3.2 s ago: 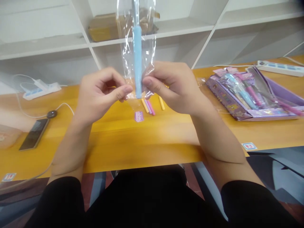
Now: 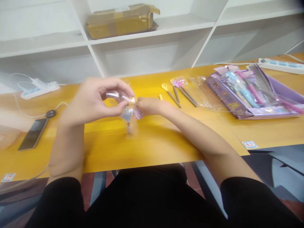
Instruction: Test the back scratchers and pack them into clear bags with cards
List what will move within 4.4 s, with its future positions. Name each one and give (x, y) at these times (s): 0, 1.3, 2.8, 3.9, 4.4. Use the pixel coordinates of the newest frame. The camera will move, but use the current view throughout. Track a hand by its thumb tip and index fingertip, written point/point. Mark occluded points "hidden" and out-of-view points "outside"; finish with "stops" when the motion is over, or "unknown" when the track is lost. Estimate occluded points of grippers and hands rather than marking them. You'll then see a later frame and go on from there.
purple printed card: (139, 113) hidden (141, 119) (136, 105) (128, 103)
left hand: (130, 105)/(132, 99) (133, 103)/(134, 100) (130, 102)/(131, 96) (127, 97)/(131, 89) (125, 94)/(131, 87)

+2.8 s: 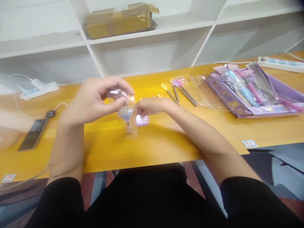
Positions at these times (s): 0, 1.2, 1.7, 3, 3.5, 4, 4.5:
purple printed card: (141, 118) (135, 105) (127, 102) (139, 81) (147, 52) (133, 73) (129, 80)
left hand: (129, 102)/(130, 96) (126, 97)/(130, 89) (124, 94)/(129, 86) (128, 94)/(132, 85) (126, 84)/(124, 99) (122, 77)/(123, 85) (124, 82)/(124, 81)
right hand: (143, 117)/(138, 116) (140, 102)/(146, 106) (134, 101)/(137, 103) (137, 83)/(134, 83) (148, 63)/(142, 61) (138, 73)/(122, 65) (139, 80)/(113, 50)

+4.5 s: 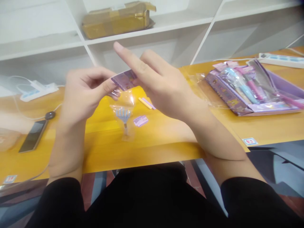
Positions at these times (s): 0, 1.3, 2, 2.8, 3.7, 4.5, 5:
purple printed card: (125, 80) (120, 83) (124, 75) (125, 85) (125, 100) stops
left hand: (120, 82)/(120, 81) (118, 78)/(116, 79) (120, 77)/(118, 82) (119, 76)/(119, 82) (125, 80)/(121, 73) (120, 79)/(116, 70) (120, 75)/(116, 71)
right hand: (135, 80)/(109, 51) (128, 84)/(115, 73) (132, 76)/(116, 65) (139, 82)/(111, 69) (133, 90)/(119, 93) (135, 88)/(130, 91) (138, 89)/(132, 95)

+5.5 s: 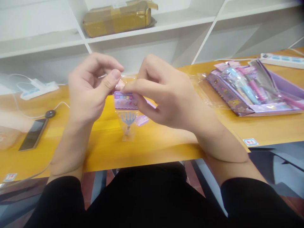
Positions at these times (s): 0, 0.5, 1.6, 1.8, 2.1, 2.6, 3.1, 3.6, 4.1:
purple printed card: (126, 101) (126, 101) (124, 89) (125, 89) (128, 87) stops
left hand: (124, 80)/(119, 69) (124, 76)/(118, 70) (134, 100)/(130, 85) (134, 100)/(129, 86) (134, 96)/(126, 83) (138, 95)/(128, 80) (136, 95)/(127, 82) (129, 94)/(127, 80) (125, 94)/(127, 84)
right hand: (138, 92)/(122, 93) (131, 90)/(117, 73) (130, 90)/(133, 92) (132, 90)/(135, 94) (129, 87)/(140, 81) (124, 94)/(146, 93) (132, 91)/(145, 95) (136, 91)/(144, 94) (136, 92)/(145, 93)

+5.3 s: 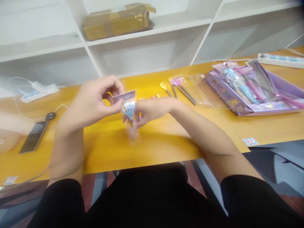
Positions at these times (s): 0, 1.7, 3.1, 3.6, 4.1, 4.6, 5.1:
blue back scratcher in clear bag: (129, 112) (248, 85) (248, 85) (248, 85) (248, 85) (248, 85) hidden
yellow handle grip: (145, 105) (145, 105) (143, 111) (147, 110) (144, 105) (138, 91) (127, 80)
metal back scratcher with yellow claw: (167, 91) (167, 91) (168, 96) (171, 93) (179, 80) (204, 48) hidden
left hand: (127, 104)/(120, 101) (128, 95)/(130, 94) (145, 112)/(143, 111) (141, 114)/(147, 113) (140, 110)/(146, 106) (133, 94)/(139, 92) (124, 84)/(128, 80)

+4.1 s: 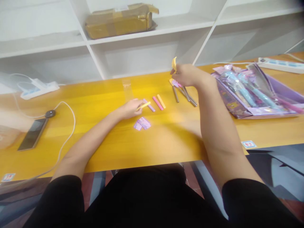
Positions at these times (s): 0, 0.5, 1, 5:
yellow handle grip: (144, 105) (139, 91) (129, 79) (100, 79)
metal back scratcher with yellow claw: (181, 81) (211, 49) (215, 31) hidden
left hand: (141, 110)/(146, 107) (133, 94)/(139, 92) (126, 83)/(130, 80) (113, 81)/(116, 67)
right hand: (175, 76)/(172, 76) (211, 40)/(199, 40) outside unknown

